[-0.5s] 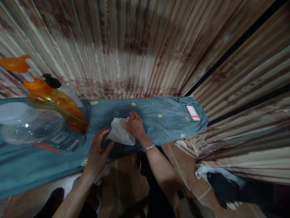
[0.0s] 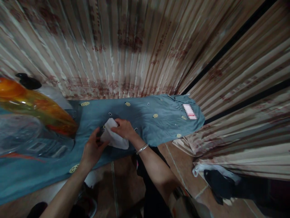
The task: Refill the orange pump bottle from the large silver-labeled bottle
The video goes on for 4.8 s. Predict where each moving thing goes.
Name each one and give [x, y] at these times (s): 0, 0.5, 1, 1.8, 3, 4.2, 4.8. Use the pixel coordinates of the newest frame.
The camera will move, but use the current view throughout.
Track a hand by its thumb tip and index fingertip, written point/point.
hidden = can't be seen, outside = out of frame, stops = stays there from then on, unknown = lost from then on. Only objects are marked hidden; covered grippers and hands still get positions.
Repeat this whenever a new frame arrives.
white paper tissue: [113, 136] [115, 139] [108, 135] [106, 142] stops
large clear silver-labeled bottle: [32, 139] [32, 139] [32, 139] [32, 139] [42, 137] [41, 136] [40, 134]
white bottle cap: outside outside outside outside hidden [32, 117] [68, 146]
left hand: [109, 138]/[101, 129] [111, 139]/[108, 139] [105, 144]/[96, 135] [110, 148]/[96, 136] [61, 140]/[30, 136] [60, 142]/[31, 136] [63, 142]/[32, 137]
right hand: [111, 129]/[111, 125] [116, 120]/[118, 117] [120, 130]/[121, 130] [125, 127]/[123, 121] outside/[1, 118] [45, 129]/[39, 115] [68, 151]/[79, 136]

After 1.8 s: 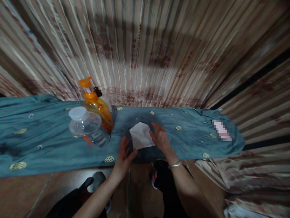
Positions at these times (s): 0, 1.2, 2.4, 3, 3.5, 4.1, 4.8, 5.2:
large clear silver-labeled bottle: [89, 129] [95, 128] stops
white bottle cap: [78, 113] hidden [104, 113] [113, 138] [100, 124] [117, 145] [120, 145] [120, 145]
orange translucent bottle: [100, 111] [100, 111] [100, 111] [100, 111] [100, 111] [100, 111] [100, 111] [95, 106]
left hand: [136, 148]/[126, 135] [105, 133]/[90, 126] [106, 134]/[91, 126] [107, 134]/[91, 126] [107, 134]/[91, 127] [107, 135]/[91, 128] [107, 134]/[88, 124] [108, 135]/[84, 123]
right hand: [149, 132]/[148, 126] [70, 117]/[86, 112] [106, 122]/[104, 113] [112, 141]/[117, 132] [101, 131]/[107, 120] [116, 147]/[118, 139] [115, 132]/[118, 119] [88, 104]/[96, 91]

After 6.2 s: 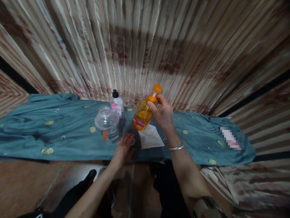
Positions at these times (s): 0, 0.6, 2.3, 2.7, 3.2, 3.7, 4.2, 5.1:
white bottle cap: [132, 141] [162, 146] hidden hidden hidden hidden hidden hidden
orange translucent bottle: [144, 114] [161, 112] [144, 129] stops
orange pump head with tube: [153, 98] [173, 95] hidden [162, 113] [164, 114] [160, 114] stops
left hand: [132, 147]/[136, 136] [162, 149]/[163, 143] [145, 139]/[137, 127] [148, 142]/[139, 129] [147, 140]/[140, 129] stops
right hand: [149, 101]/[151, 96] [165, 98]/[168, 93] unknown

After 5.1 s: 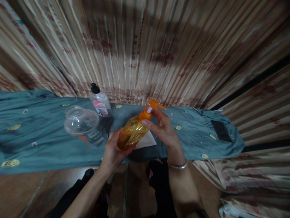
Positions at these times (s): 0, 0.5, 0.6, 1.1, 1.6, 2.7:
orange translucent bottle: [133, 132] [133, 132] [132, 132] [128, 130] [128, 131] [125, 134]
orange pump head with tube: [146, 115] [184, 103] [203, 102] [224, 100] [164, 120] [166, 122]
left hand: [133, 144]/[126, 130] [131, 143]/[126, 129] [130, 143]/[125, 129] [128, 140]/[120, 127] [127, 141]/[120, 130] [130, 148]/[120, 131]
right hand: [139, 121]/[142, 111] [179, 107]/[179, 105] [196, 103]/[194, 106] [209, 103]/[221, 95] [166, 122]/[159, 120] [136, 129]/[133, 122]

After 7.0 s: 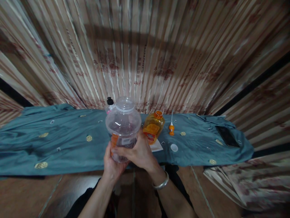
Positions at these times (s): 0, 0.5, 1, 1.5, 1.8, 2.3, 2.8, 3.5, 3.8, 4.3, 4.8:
large clear silver-labeled bottle: [123, 130] [115, 131] [115, 134] [117, 135] [116, 137] [112, 138] [110, 139] stops
left hand: [112, 140]/[122, 135] [102, 141]/[108, 136] [99, 144]/[100, 144] [100, 144]/[103, 142] [100, 142]/[102, 143] [96, 143]/[95, 140] [93, 144]/[88, 138] [95, 144]/[87, 137] [95, 145]/[87, 138] [95, 147]/[86, 139] [97, 145]/[86, 138]
right hand: [107, 151]/[124, 123] [152, 134]/[166, 117] [145, 137]/[151, 128] [144, 137]/[150, 127] [144, 136]/[150, 126] [144, 136]/[151, 128] [144, 139]/[153, 128] [148, 133]/[157, 125] [147, 135]/[156, 125] [147, 135]/[156, 126] [145, 137]/[156, 127]

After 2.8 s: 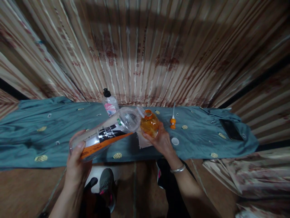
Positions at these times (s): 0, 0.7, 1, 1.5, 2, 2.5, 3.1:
left hand: [87, 139]/[84, 132] [90, 140]/[82, 131] [90, 140]/[82, 133] [89, 143]/[81, 134] [91, 141]/[80, 132] [92, 142]/[79, 131] [92, 142]/[78, 131]
right hand: [144, 133]/[153, 121] [148, 127]/[157, 118] [146, 129]/[156, 119] stops

